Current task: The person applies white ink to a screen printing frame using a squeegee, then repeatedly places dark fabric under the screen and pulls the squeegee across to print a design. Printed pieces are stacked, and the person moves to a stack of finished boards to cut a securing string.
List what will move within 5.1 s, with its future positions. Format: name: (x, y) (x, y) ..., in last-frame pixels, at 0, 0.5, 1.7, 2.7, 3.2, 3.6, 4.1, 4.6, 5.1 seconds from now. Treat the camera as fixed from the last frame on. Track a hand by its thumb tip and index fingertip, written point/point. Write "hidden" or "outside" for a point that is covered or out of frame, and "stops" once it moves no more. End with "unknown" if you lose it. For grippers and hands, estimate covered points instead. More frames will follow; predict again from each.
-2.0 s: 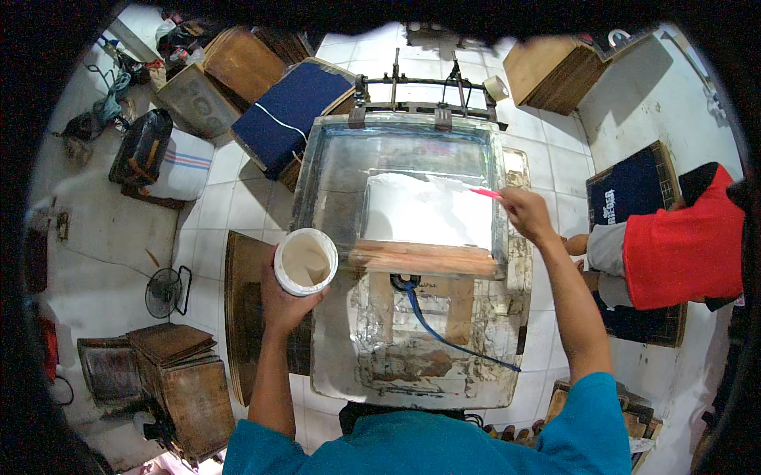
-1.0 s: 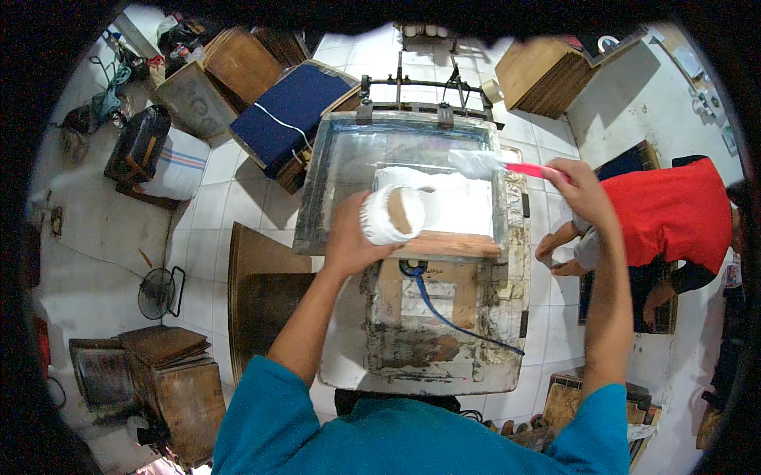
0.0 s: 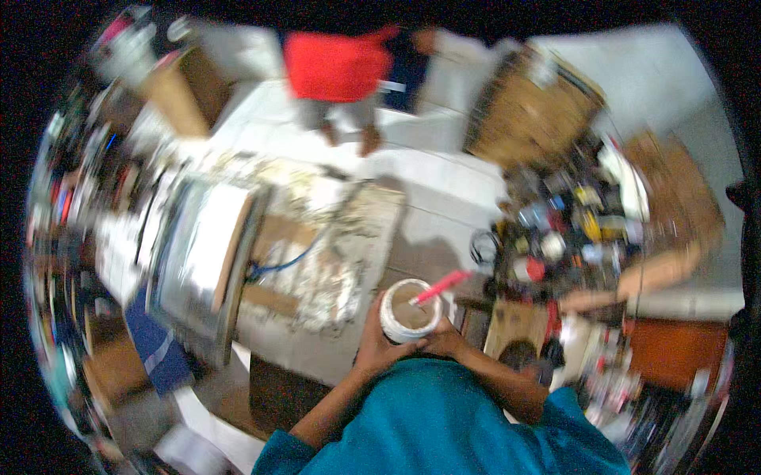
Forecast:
white ink tub: (410, 310) (504, 320) hidden hidden hidden hidden hidden hidden hidden
pink-handled spatula: (438, 289) (534, 321) hidden hidden hidden hidden hidden hidden hidden
small spray bottle with purple top: hidden hidden hidden hidden (347, 153) (304, 224) (274, 338) (292, 238) (368, 256)
left hand: (424, 346)/(390, 293) (455, 337)/(450, 293) (335, 263)/(297, 245) (355, 275)/(307, 266) (347, 254)/(306, 243) (342, 289)/(307, 276) unknown
right hand: (414, 345)/(403, 313) (490, 316)/(517, 325) (439, 295)/(447, 291) (336, 241)/(334, 241) (348, 159)/(347, 151) (301, 237)/(289, 224) (264, 344)/(261, 333) (274, 252)/(281, 240) (364, 272)/(369, 243)

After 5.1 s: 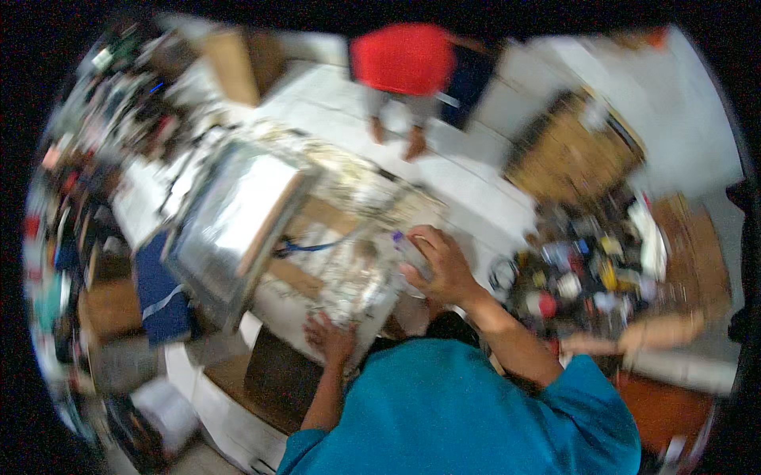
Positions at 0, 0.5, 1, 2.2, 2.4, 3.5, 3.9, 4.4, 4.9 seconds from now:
small spray bottle with purple top: (411, 255) (572, 311) hidden hidden hidden hidden hidden hidden hidden
wooden squeegee: (271, 224) (271, 224) (271, 224) (270, 225) (241, 205) (148, 103) (144, 101) (132, 114) (134, 144)
hinged screen printing frame: (235, 228) (235, 228) (235, 228) (237, 223) (223, 215) (173, 109) (158, 134) (160, 136) (150, 167)
board with navy fabric: hidden hidden hidden hidden hidden hidden (275, 406) (246, 424) (278, 384)
left hand: (355, 325)/(318, 312) (335, 321)/(300, 303) (330, 327)/(303, 308) (231, 305)/(245, 291) (200, 307)/(212, 292) (266, 369)/(264, 373) (289, 431)/(294, 430) (255, 443)/(265, 449) (361, 419)/(352, 449)
right hand: (406, 269)/(414, 244) (565, 317)/(569, 317) (546, 354)/(552, 354) (280, 232)/(266, 218) (240, 216)/(233, 196) (134, 95)/(136, 83) (144, 91)/(151, 81) (136, 104)/(145, 91) (134, 137)/(146, 110)

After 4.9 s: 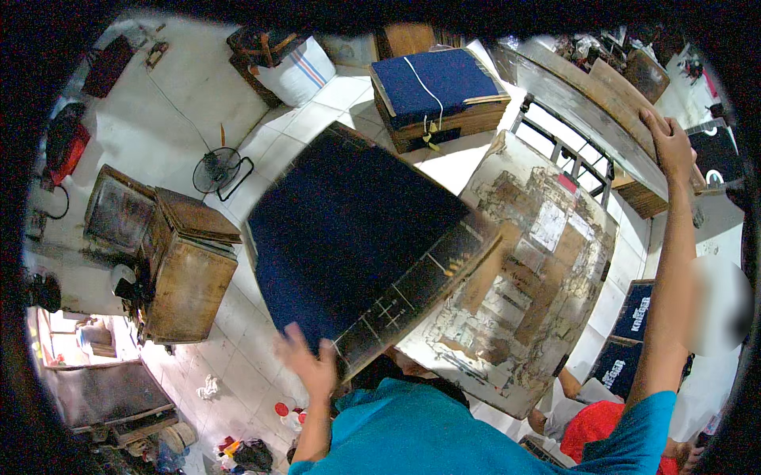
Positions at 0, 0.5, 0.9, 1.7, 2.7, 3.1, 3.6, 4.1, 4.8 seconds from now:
wooden squeegee: (630, 104) (637, 114) hidden hidden (620, 146) (538, 246) (541, 238) (559, 201) (559, 202)
hinged screen printing frame: (589, 101) (602, 114) hidden hidden (582, 152) (547, 207) (532, 199) (524, 199) (523, 199)
board with navy fabric: (363, 243) (333, 245) (478, 269) (501, 282) (513, 270) stops
left hand: (329, 342)/(291, 328) (233, 350)/(240, 369) (354, 295)/(343, 303) (392, 320)/(370, 294) (439, 136)/(439, 126) (426, 181)/(433, 190) (422, 203)/(412, 213) (430, 204)/(414, 214) (429, 204)/(417, 216)
right hand: (644, 114)/(660, 122) (641, 116)/(655, 124) (640, 113)/(661, 129) (645, 100)/(666, 115) (619, 142)/(645, 147) (540, 245)/(552, 240) (552, 237)/(548, 232) (566, 199)/(565, 193) (563, 197)/(564, 193)

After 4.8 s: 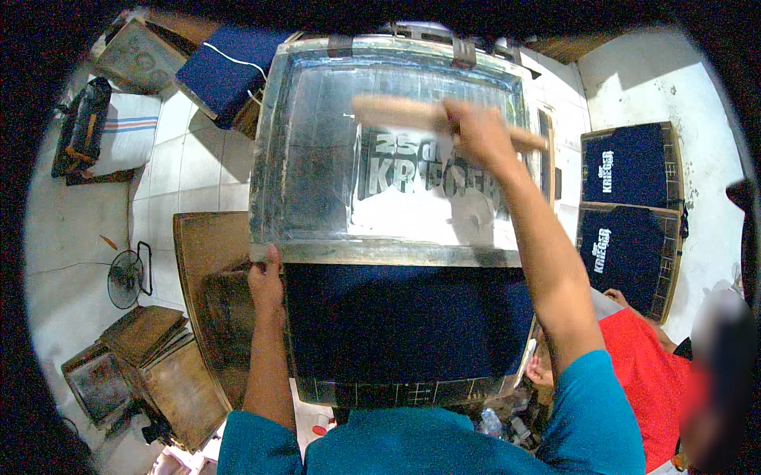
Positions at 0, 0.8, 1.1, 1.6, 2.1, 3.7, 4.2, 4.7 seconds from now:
wooden squeegee: (449, 122) (447, 232) (448, 233) (447, 203) (446, 216) hidden hidden hidden
hinged screen printing frame: (390, 151) (402, 157) (400, 157) (397, 152) (394, 153) outside outside outside
board with navy fabric: hidden hidden hidden hidden hidden hidden (214, 312) (152, 354)
left hand: (273, 246)/(275, 257) (265, 246)/(274, 251) (266, 248)/(276, 256) (259, 247)/(270, 253) (259, 248)/(268, 247) (189, 281)/(189, 272) (209, 339)/(207, 339) (156, 383)/(157, 378)
right hand: (450, 123)/(449, 115) (448, 235)/(442, 224) (446, 236)/(443, 227) (452, 204)/(445, 195) (456, 219)/(452, 205) unknown

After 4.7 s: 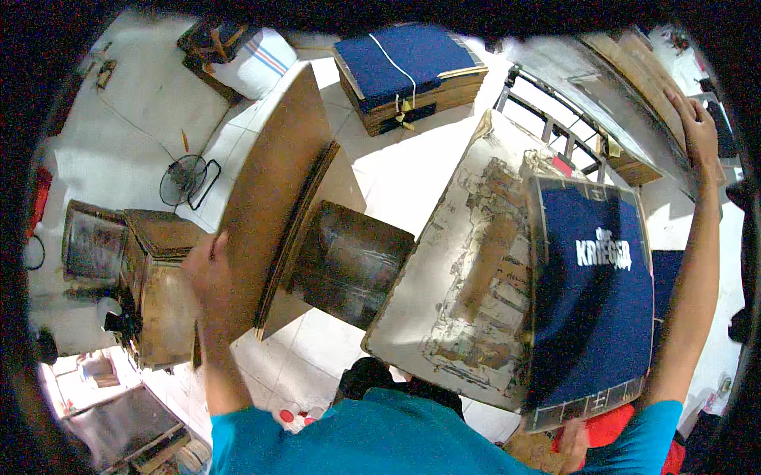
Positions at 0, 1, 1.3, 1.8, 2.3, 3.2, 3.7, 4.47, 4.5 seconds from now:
wooden squeegee: (660, 85) hidden hidden hidden hidden (590, 221) (560, 183) stops
hinged screen printing frame: (612, 89) hidden hidden hidden hidden (554, 165) (508, 188) stops
board with navy fabric: (264, 208) (404, 242) (480, 282) (502, 285) (505, 279) (519, 263) stops
left hand: (230, 241)/(227, 241) (257, 339)/(253, 342) (348, 316)/(334, 322) (376, 332)/(358, 308) (385, 334)/(364, 305) (420, 145)/(422, 143) (404, 202)/(391, 213) stops
right hand: (673, 97)/(682, 102) (657, 106)/(677, 119) (658, 109)/(676, 118) (661, 98)/(679, 114) (664, 89)/(682, 104) (577, 216)/(600, 211) (561, 190)/(559, 185) (566, 187)/(564, 176) (565, 187)/(563, 176)

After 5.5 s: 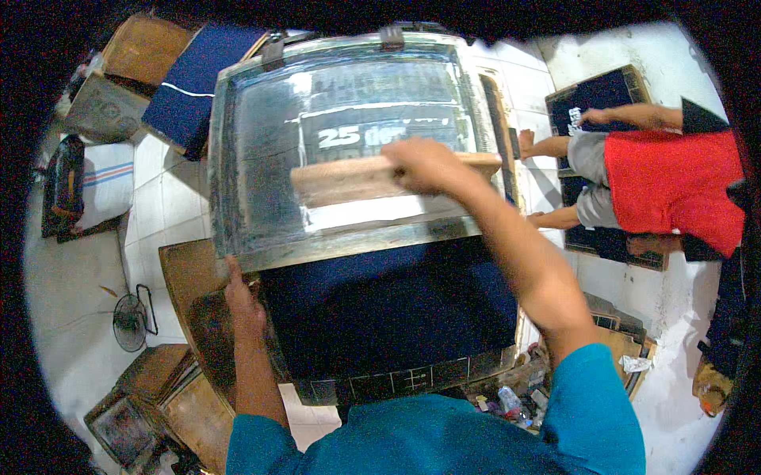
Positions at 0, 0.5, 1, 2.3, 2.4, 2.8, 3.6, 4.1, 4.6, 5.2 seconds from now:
hinged screen printing frame: (351, 148) (338, 145) (340, 146) hidden hidden hidden outside outside outside hidden
board with navy fabric: hidden hidden hidden hidden hidden (203, 332) (166, 373) (229, 348) (222, 348) (355, 272)
left hand: (229, 258)/(247, 258) (229, 258)/(248, 260) (221, 261)/(236, 255) (200, 350)/(196, 354) (203, 356)/(207, 354) (205, 357)/(211, 354) (171, 424)/(169, 421) (349, 399)/(312, 386) (257, 454)/(271, 451) (270, 370)/(269, 379)
right hand: (400, 178)/(395, 167) (406, 166)/(397, 152) (408, 169)/(395, 161) unknown

